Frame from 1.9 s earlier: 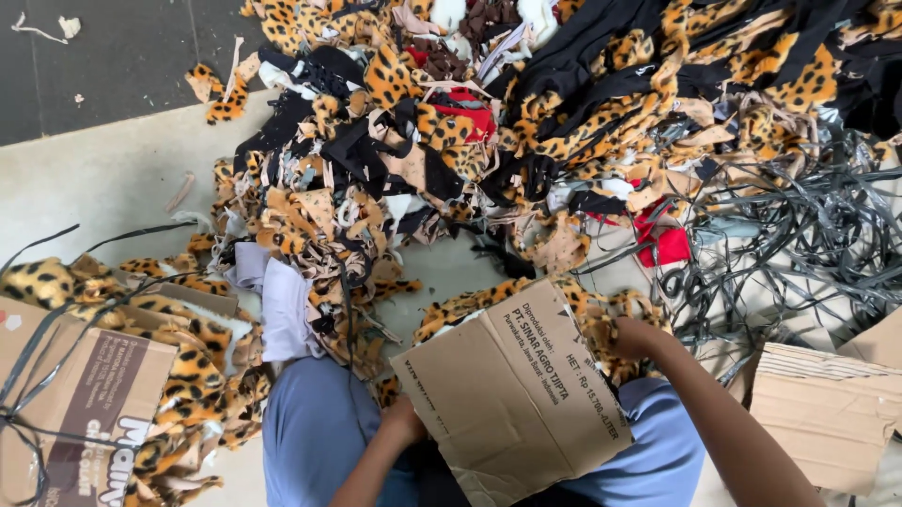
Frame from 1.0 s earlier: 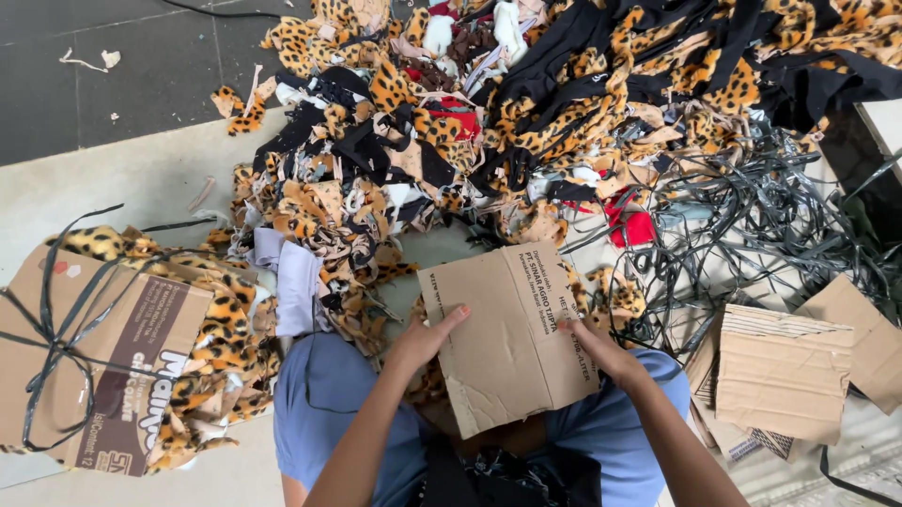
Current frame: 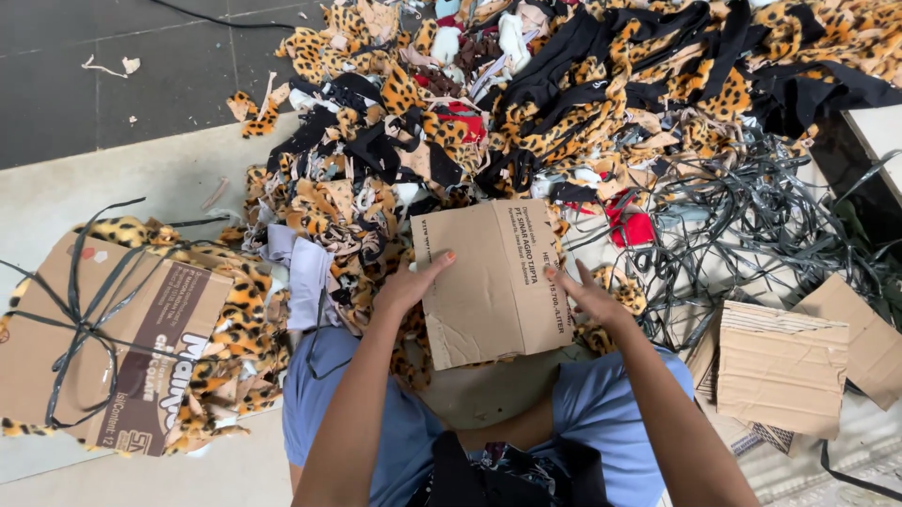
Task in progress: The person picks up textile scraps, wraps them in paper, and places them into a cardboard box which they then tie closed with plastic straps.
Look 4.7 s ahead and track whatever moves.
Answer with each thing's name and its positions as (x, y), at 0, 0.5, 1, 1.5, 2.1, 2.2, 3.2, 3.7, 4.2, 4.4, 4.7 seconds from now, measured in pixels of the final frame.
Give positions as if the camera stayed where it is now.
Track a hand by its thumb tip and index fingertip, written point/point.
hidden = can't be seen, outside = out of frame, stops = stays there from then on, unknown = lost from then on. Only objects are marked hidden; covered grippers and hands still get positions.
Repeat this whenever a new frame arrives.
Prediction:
black plastic strap: (589, 239) (593, 259) (513, 259) (498, 264) (474, 245) (474, 245) (489, 255) (485, 266) (493, 268) stops
left hand: (457, 252)/(405, 265) (406, 298)/(389, 297) (473, 234)/(477, 247) (532, 243)/(536, 243) (419, 247)/(417, 249) (474, 259)/(459, 239) (480, 265)/(478, 262) (431, 269)/(425, 273) (426, 244)/(424, 246) (473, 284)/(460, 263) (468, 287)/(463, 269)
right hand: (542, 265)/(576, 265) (624, 240)/(618, 247) (521, 261)/(507, 258) (487, 268)/(484, 249) (478, 250)/(481, 243) (475, 253)/(477, 244) (483, 256)/(486, 248) (524, 255)/(531, 249) (528, 259)/(532, 260) stops

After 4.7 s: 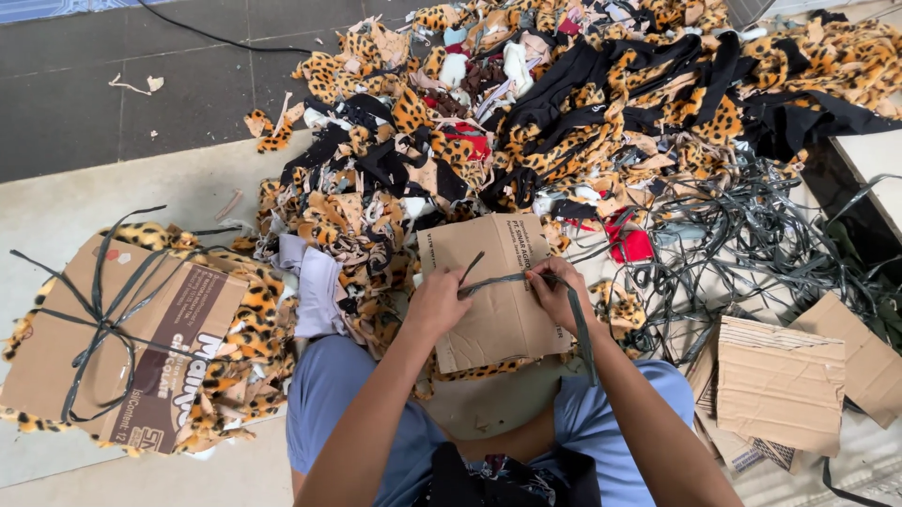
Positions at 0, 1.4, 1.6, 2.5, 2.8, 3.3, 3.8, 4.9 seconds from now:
left hand: (471, 300)/(466, 282) (506, 291)/(503, 287) (494, 283)/(493, 280) (499, 290)/(493, 282) (486, 286)/(484, 287) (507, 282)/(509, 283) (503, 282)/(497, 283) (499, 281)/(481, 267)
right hand: (527, 274)/(532, 276) (528, 261)/(520, 270) (534, 255)/(527, 266) (512, 289)/(513, 287) (521, 287)/(519, 285) (517, 289)/(518, 290) (564, 248)/(559, 252) (507, 290)/(506, 284)

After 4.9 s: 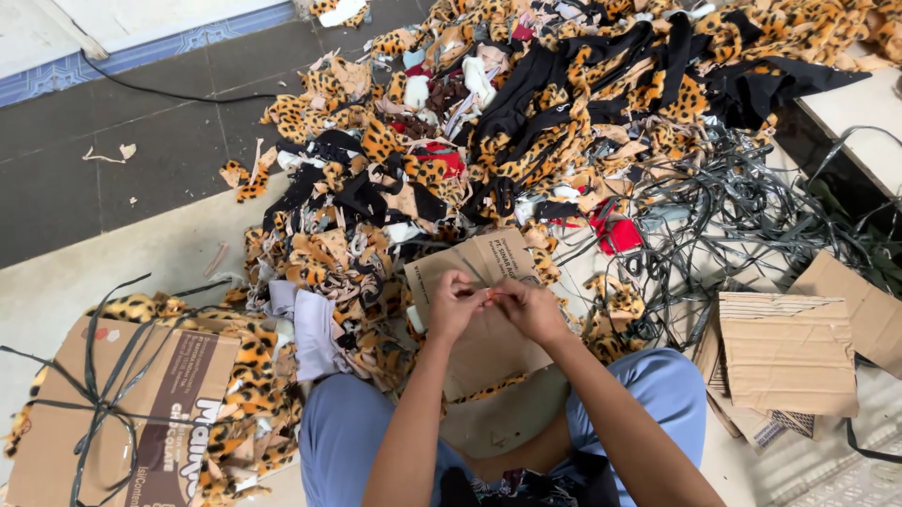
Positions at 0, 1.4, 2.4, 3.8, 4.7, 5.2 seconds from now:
black plastic strap: hidden hidden hidden hidden (591, 249) (525, 244)
left hand: (487, 292)/(467, 280) (489, 307)/(484, 305) (472, 327)/(472, 332) (487, 292)/(485, 284) (596, 189)/(597, 182) (481, 244)/(502, 235)
right hand: (496, 299)/(494, 293) (488, 298)/(487, 294) (499, 292)/(496, 289) (524, 284)/(524, 257) (589, 285)/(605, 275) (552, 276)/(547, 259)

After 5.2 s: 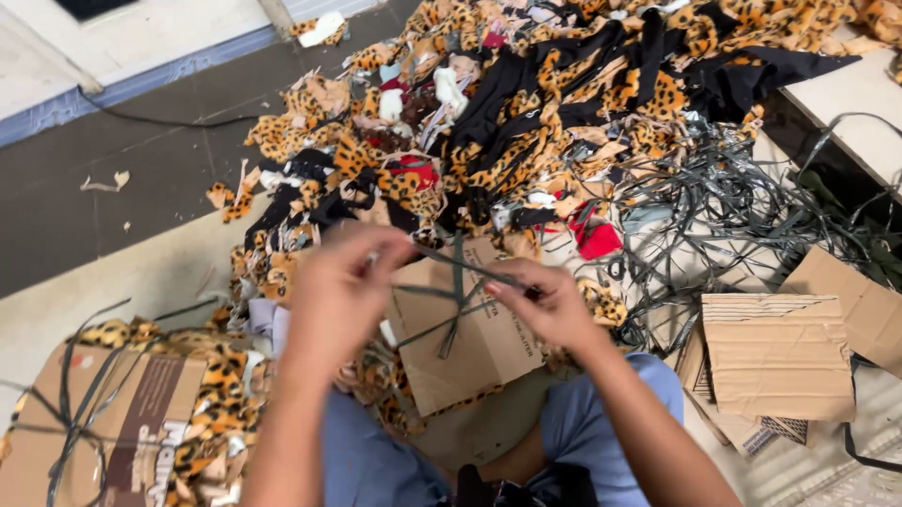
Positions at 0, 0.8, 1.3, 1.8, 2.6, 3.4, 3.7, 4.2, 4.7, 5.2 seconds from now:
cardboard-covered bundle of leopard-print scraps: (458, 324) (458, 324) (458, 324) (458, 324) (474, 325) (481, 337) (481, 337) (477, 369) (474, 373) (479, 354)
black plastic strap: (458, 313) (458, 313) (458, 313) (458, 313) (472, 318) (480, 328) (480, 328) (475, 373) (469, 373) (476, 345)
black plastic strap: (454, 262) (424, 331) (435, 283) (469, 316) (549, 322) (449, 243) hidden hidden hidden hidden
left hand: (395, 267)/(415, 257) (359, 332)/(370, 317) (261, 268)/(270, 268) (421, 293)/(433, 298) (401, 336)/(403, 351) (407, 266)/(411, 266) (417, 279)/(419, 282) (419, 304)/(421, 317) (411, 322)/(409, 336) (409, 355)/(409, 359)
right hand: (493, 291)/(487, 274) (492, 336)/(488, 248) (648, 320)/(629, 315) (507, 360)/(510, 358) (540, 336)/(536, 346) (527, 246)/(527, 248) (530, 276)/(526, 272) (521, 273)/(526, 285) (525, 311)/(530, 322) (552, 351)/(560, 354)

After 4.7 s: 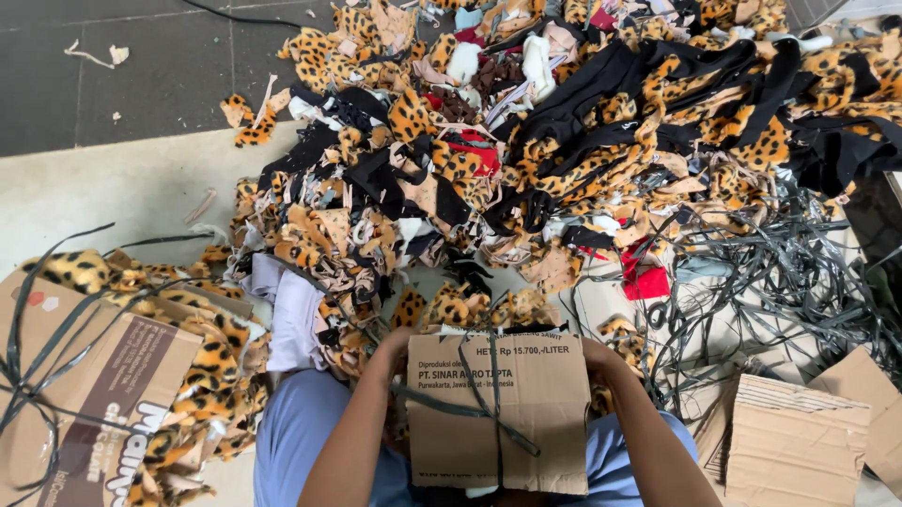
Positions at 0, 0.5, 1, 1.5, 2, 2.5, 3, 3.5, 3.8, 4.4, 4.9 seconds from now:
cardboard-covered bundle of leopard-print scraps: (498, 411) (510, 394) (495, 406) (503, 369) (503, 369) (503, 369) (503, 369) (501, 346) (503, 348) (506, 353) (507, 358)
black plastic strap: (495, 414) (513, 388) (492, 404) (500, 365) (500, 365) (500, 365) (500, 365) (501, 337) (506, 342) (510, 349) (506, 368)
black plastic strap: hidden hidden (577, 321) (598, 433) (622, 364) (646, 352) (620, 336) (326, 382) (323, 381) (327, 388) (580, 298)
left hand: (431, 326)/(421, 336) (420, 361)/(415, 361) (407, 366)/(414, 371) (415, 365)/(420, 373) (374, 388)/(375, 402) (373, 362)/(375, 362) (396, 326)/(391, 329) (398, 360)/(405, 352) (404, 350)/(405, 349) (416, 350)/(413, 335) (397, 372)/(398, 366)
right hand: (550, 340)/(550, 349) (570, 389)/(573, 391) (569, 401)/(573, 399) (569, 358)/(568, 357) (693, 362)/(666, 356) (764, 335)/(771, 317) (677, 318)/(682, 297) (570, 344)/(565, 332) (570, 340)/(570, 323) (565, 339)/(563, 331) (582, 329)/(578, 331)

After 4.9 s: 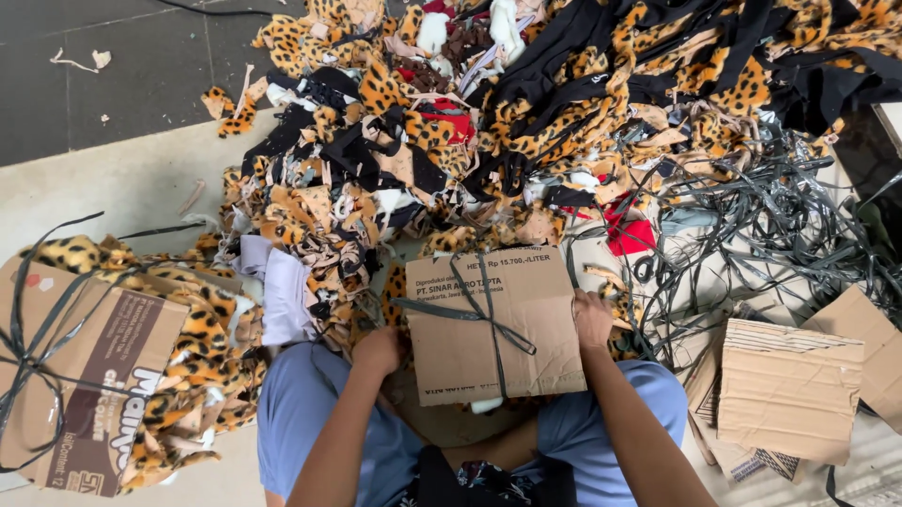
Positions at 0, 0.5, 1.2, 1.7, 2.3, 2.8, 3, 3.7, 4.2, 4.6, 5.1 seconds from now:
black plastic strap: (572, 268) (604, 293) (532, 294) (519, 292) (510, 309) (492, 312) (500, 312) (472, 315) (472, 322) (473, 325) (460, 328)
left hand: (393, 350)/(395, 345) (346, 337)/(352, 329) (458, 291)/(457, 287) (514, 320)/(512, 323) (499, 307)/(507, 313) (472, 314)/(476, 321) (490, 338)/(492, 329) (423, 334)/(427, 348) (394, 360)/(395, 359) (376, 354)/(379, 370) (381, 333)/(385, 355)
right hand: (578, 299)/(574, 301) (645, 278)/(652, 269) (510, 290)/(492, 305) (487, 320)/(483, 303) (516, 325)/(515, 307) (504, 316)/(500, 316) (510, 310)/(500, 315) (523, 302)/(511, 304) (553, 293)/(542, 293) (545, 309)/(536, 303) (514, 316)/(516, 317)

